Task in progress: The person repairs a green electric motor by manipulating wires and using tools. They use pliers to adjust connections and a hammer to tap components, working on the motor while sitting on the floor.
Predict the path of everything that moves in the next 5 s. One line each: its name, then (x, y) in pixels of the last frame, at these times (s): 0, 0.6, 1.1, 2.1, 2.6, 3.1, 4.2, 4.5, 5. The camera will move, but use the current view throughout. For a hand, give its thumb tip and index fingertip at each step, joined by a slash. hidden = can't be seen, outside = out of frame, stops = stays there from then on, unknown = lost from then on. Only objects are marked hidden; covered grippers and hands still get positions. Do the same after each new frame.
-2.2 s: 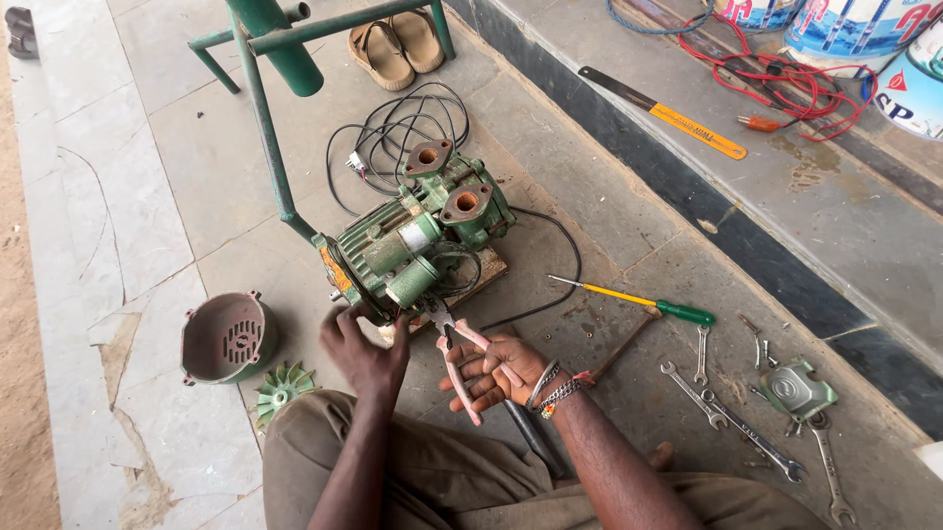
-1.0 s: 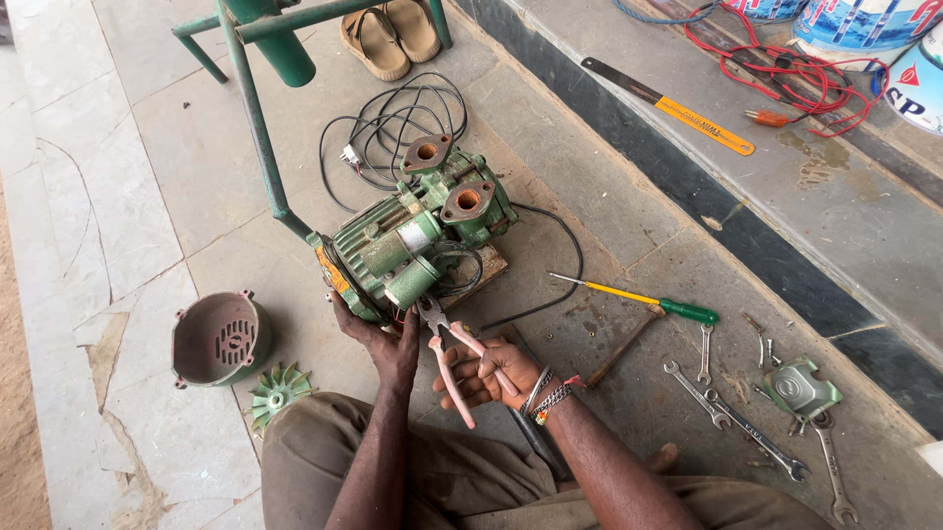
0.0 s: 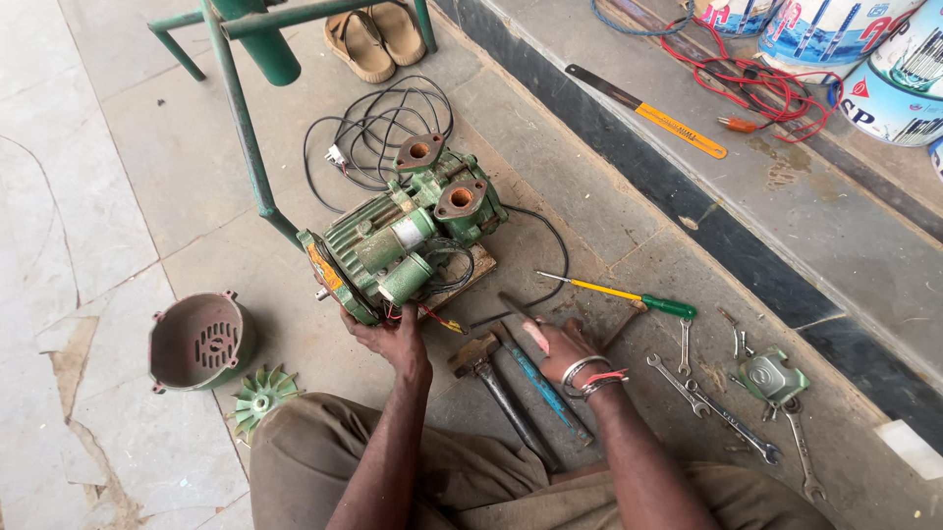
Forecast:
red and yellow motor wires: (429, 315) (414, 312) (402, 316) stops
left hand: (412, 299)/(339, 307) (408, 318)/(342, 311) (404, 321)/(343, 307) (399, 318)/(340, 304) (402, 319)/(342, 306) (403, 320)/(344, 303) (400, 321)/(342, 310) (391, 316)/(344, 303) (392, 318)/(344, 309)
right hand: (549, 361)/(529, 321) (441, 317)/(432, 295) (427, 313)/(421, 292) (417, 320)/(414, 293) (419, 308)/(418, 291) (415, 302)/(422, 294) (419, 307)/(426, 302) (404, 298)/(414, 293) (402, 306)/(417, 298)

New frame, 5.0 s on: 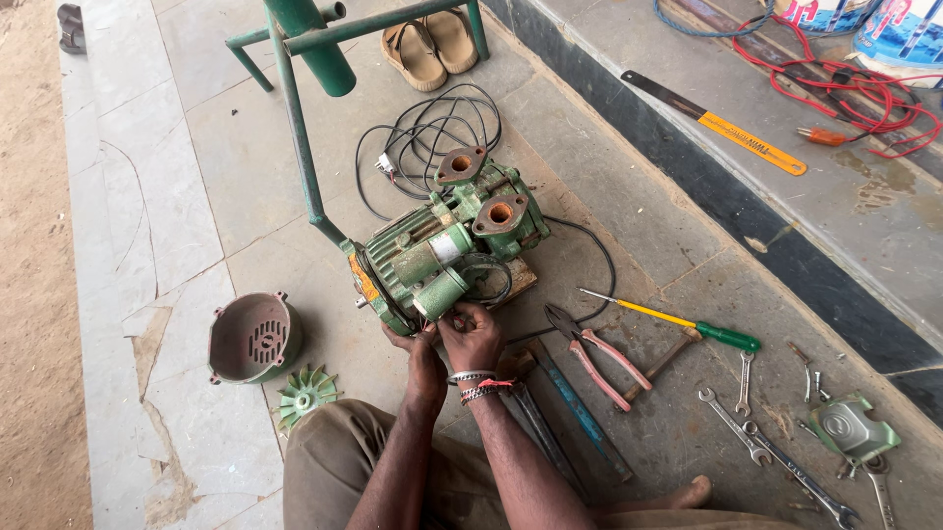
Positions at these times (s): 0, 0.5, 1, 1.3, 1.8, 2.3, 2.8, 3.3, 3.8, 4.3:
red and yellow motor wires: (435, 324) (439, 324) (467, 326) (469, 327) (466, 322) (461, 318) (458, 317) (452, 325) (454, 322) (468, 316)
left hand: (429, 326)/(385, 315) (434, 332)/(384, 317) (441, 328)/(435, 319) (444, 327)/(440, 309) (452, 319)/(442, 314) (449, 318)/(444, 307) (450, 317)/(441, 306) (440, 328)/(436, 322) (453, 317)/(428, 313) (453, 317)/(431, 311)
right hand: (440, 316)/(456, 308) (450, 321)/(460, 320) (558, 347)/(559, 341) (572, 355)/(565, 355) (488, 309)/(492, 298) (475, 300)/(476, 298) (470, 301)/(473, 300) (468, 303)/(471, 300) (470, 302)/(473, 302) (503, 327)/(497, 317)

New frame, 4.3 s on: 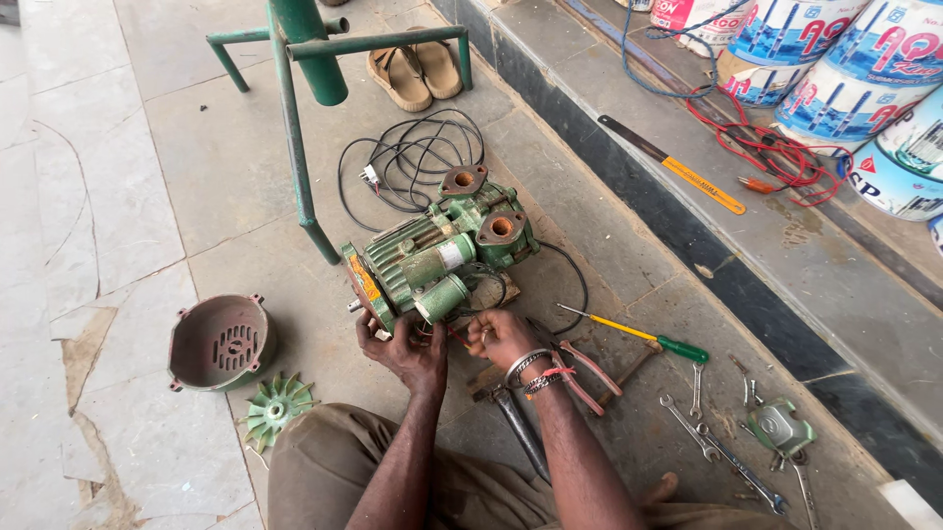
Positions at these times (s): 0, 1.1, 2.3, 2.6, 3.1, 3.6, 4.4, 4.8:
pink-handled pliers: (576, 364) (556, 349) (567, 357) stops
right hand: (480, 339)/(474, 330) (551, 362)/(546, 357) (454, 323)/(455, 319) stops

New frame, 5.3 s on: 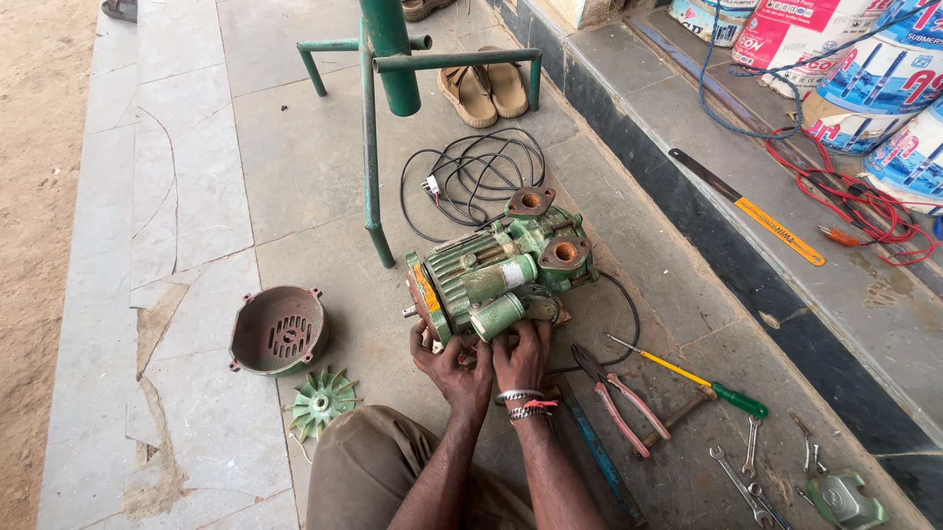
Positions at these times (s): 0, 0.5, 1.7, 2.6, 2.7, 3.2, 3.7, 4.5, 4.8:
left hand: (482, 343)/(469, 339) (482, 343)/(471, 339) (457, 357)/(464, 339) (464, 356)/(464, 341) (459, 358)/(462, 343) (462, 355)/(458, 339) (464, 346)/(473, 351) (483, 343)/(492, 350) (483, 344)/(495, 347)
right hand: (504, 331)/(510, 328) (509, 332)/(510, 331) (500, 341)/(495, 335) (492, 343)/(490, 328) (485, 351)/(487, 339) (477, 350)/(484, 331) (481, 344)/(483, 340) (500, 342)/(504, 337) (508, 337)/(510, 339)

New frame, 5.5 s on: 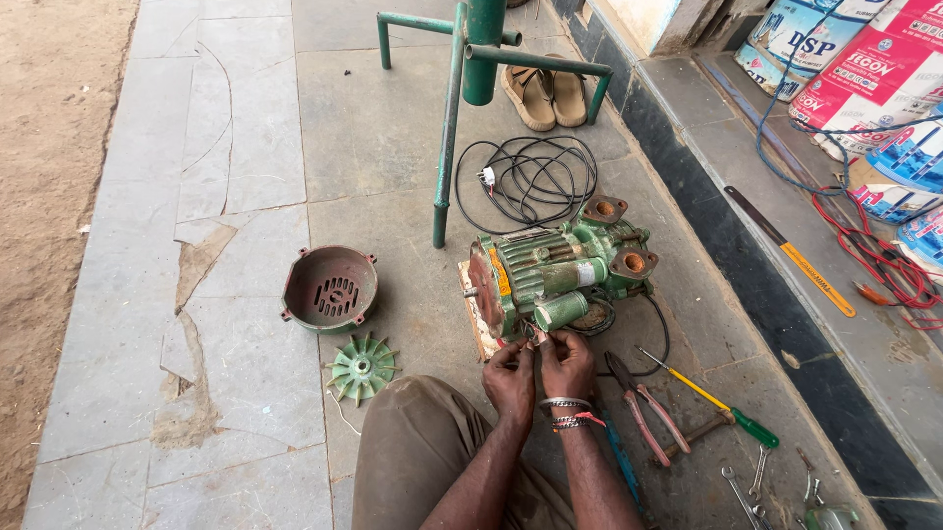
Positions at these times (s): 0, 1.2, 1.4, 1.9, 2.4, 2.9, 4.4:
left hand: (526, 348)/(522, 340) (528, 336)/(531, 335) (522, 335)/(524, 331) (518, 329)/(524, 328) (528, 334)/(527, 331) (525, 335)/(522, 330) (523, 340)/(511, 342)
right hand: (543, 334)/(549, 338) (545, 337)/(548, 337) (549, 338)/(553, 336) (550, 339)/(554, 338) (548, 337)/(556, 334) (550, 337)/(561, 333) (529, 379)/(525, 364)

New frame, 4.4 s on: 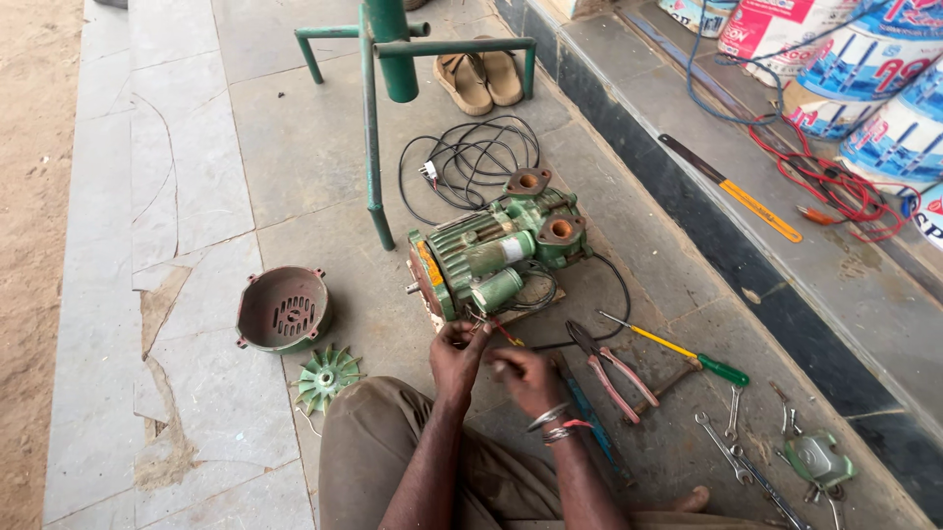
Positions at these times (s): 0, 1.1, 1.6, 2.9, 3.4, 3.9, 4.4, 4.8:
metal-handled hammer: (567, 400) (567, 400) (567, 400) (636, 451) (732, 484) (720, 483) (669, 466) (659, 437)
blue steel chisel: (592, 420) (592, 420) (592, 420) (592, 420) (605, 415) (550, 391) (521, 367) (530, 359)
left hand: (482, 325)/(474, 329) (426, 259)/(397, 238) (416, 263)/(407, 242) (528, 404)/(533, 396) (607, 445)/(619, 435) (576, 417)/(595, 413) (536, 389)/(551, 386) (544, 378)/(564, 369)
right hand: (496, 362)/(491, 348) (555, 425)/(571, 414) (576, 396)/(597, 373) (630, 444)/(605, 441) (732, 448)/(713, 443) (715, 445)/(699, 441) (655, 442)/(652, 440) (627, 435)/(637, 415)

